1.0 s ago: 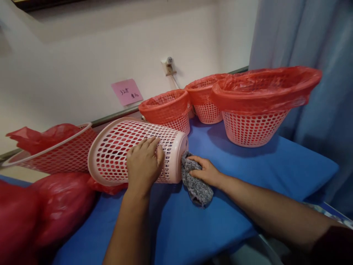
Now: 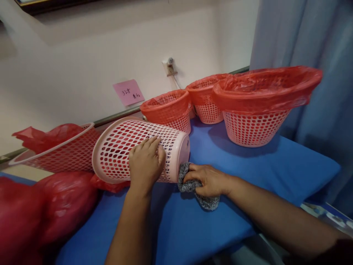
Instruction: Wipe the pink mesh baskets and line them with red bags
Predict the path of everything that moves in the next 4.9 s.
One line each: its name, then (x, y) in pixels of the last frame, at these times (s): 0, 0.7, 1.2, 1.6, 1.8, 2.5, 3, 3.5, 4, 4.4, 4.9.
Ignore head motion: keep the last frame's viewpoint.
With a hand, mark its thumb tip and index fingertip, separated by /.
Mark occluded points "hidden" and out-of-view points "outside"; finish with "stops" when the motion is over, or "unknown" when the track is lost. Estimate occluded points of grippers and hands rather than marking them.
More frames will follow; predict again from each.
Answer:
gray speckled cloth: (196, 188) (199, 195) (201, 160) (192, 156) (193, 184) (201, 192) (200, 159) (190, 171) (196, 164) (194, 181) (193, 152)
right hand: (196, 190)/(182, 185) (190, 183)/(183, 172) (203, 148)/(201, 144) (192, 162)/(186, 148) (195, 187)/(180, 182) (191, 182)/(182, 172) (198, 154)/(197, 145) (188, 174)/(185, 159) (193, 156)/(193, 146) (196, 185)/(182, 179) (198, 166)/(189, 152)

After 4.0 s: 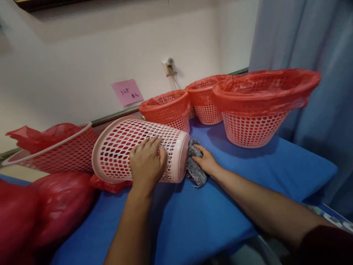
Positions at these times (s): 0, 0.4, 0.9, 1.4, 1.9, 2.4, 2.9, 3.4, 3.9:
pink mesh basket: (141, 150) (141, 150) (140, 151) (141, 150) (142, 151) (141, 150) (141, 151) (140, 155) (140, 161)
gray speckled cloth: (195, 164) (193, 182) (192, 153) (197, 168) (203, 155) (202, 201) (199, 147) (204, 161) (202, 161)
left hand: (161, 147)/(163, 139) (161, 147)/(162, 139) (161, 147)/(163, 139) (161, 148)/(162, 139) (162, 147)/(162, 139) (161, 147)/(162, 139) (161, 148)/(162, 140) (150, 154)/(145, 139) (97, 158)/(96, 161)
right hand: (192, 157)/(192, 146) (196, 186)/(182, 180) (197, 167)/(188, 153) (198, 171)/(188, 162) (200, 147)/(197, 138) (193, 193)/(181, 186) (202, 139)/(202, 136) (198, 164)/(198, 151) (200, 165)/(198, 152)

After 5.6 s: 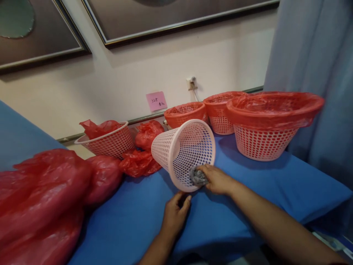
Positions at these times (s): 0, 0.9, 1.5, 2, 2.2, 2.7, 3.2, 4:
gray speckled cloth: (199, 177) (208, 166) (197, 180) (194, 192) (206, 173) (196, 185) (210, 162) (200, 176)
left hand: (191, 197)/(192, 193) (169, 189)/(169, 191) (184, 192)/(186, 195) (176, 189)/(177, 196) (173, 190)/(174, 197) (189, 193)/(189, 200) (178, 190)/(177, 198) (186, 191)/(187, 194)
right hand: (205, 185)/(195, 173) (213, 170)/(204, 165) (208, 182)/(194, 174) (203, 195)/(186, 186) (210, 173)/(200, 166) (206, 188)/(190, 180) (215, 168)/(205, 160) (209, 181)/(195, 172)

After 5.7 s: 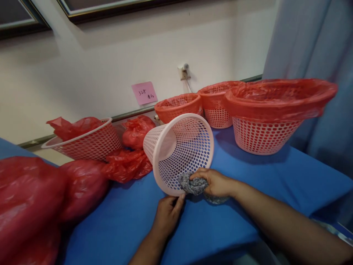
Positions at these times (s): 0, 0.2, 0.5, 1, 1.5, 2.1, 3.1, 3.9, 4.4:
gray speckled cloth: (195, 185) (205, 170) (201, 177) (211, 159) (192, 189) (195, 186) (204, 176) (199, 182) (197, 195)
right hand: (207, 190)/(188, 181) (212, 171)/(200, 162) (210, 178)/(195, 171) (217, 163)/(207, 151) (204, 195)/(184, 187) (204, 191)/(187, 181) (211, 176)/(197, 166) (209, 181)/(194, 175) (203, 198)/(185, 190)

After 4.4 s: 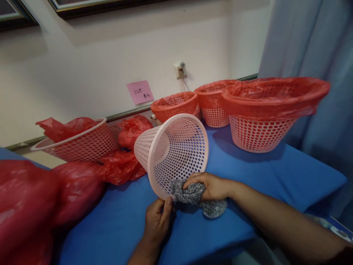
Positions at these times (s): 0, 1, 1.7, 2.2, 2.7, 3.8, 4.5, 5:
pink mesh basket: (173, 154) (171, 154) (171, 154) (171, 155) (168, 156) (172, 157) (172, 157) (177, 147)
gray speckled cloth: (194, 195) (196, 176) (194, 182) (189, 161) (184, 133) (193, 197) (189, 200) (195, 170)
left hand: (170, 198)/(173, 212) (173, 198)/(175, 202) (182, 197)/(184, 202) (171, 199)/(173, 206) (168, 199)/(169, 211) (166, 202)/(171, 208) (166, 202)/(170, 210) (175, 198)/(178, 200)
right hand: (200, 198)/(183, 190) (204, 177)/(191, 168) (204, 184)/(187, 178) unknown

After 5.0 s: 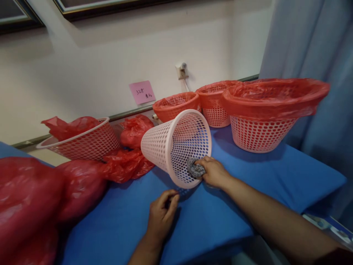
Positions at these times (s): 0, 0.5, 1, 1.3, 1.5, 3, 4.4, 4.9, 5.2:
pink mesh basket: (178, 146) (174, 155) (175, 154) (175, 156) (176, 154) (178, 156) (179, 152) (178, 150) (175, 156)
gray speckled cloth: (196, 169) (193, 180) (189, 195) (206, 160) (204, 163) (198, 182) (172, 169) (146, 183) (159, 135)
left hand: (177, 196)/(179, 198) (175, 199)/(173, 211) (168, 197)/(173, 199) (162, 198)/(165, 207) (168, 197)/(170, 203) (170, 198)/(171, 206) (175, 197)/(176, 205) (173, 195)/(171, 205) (175, 197)/(173, 208)

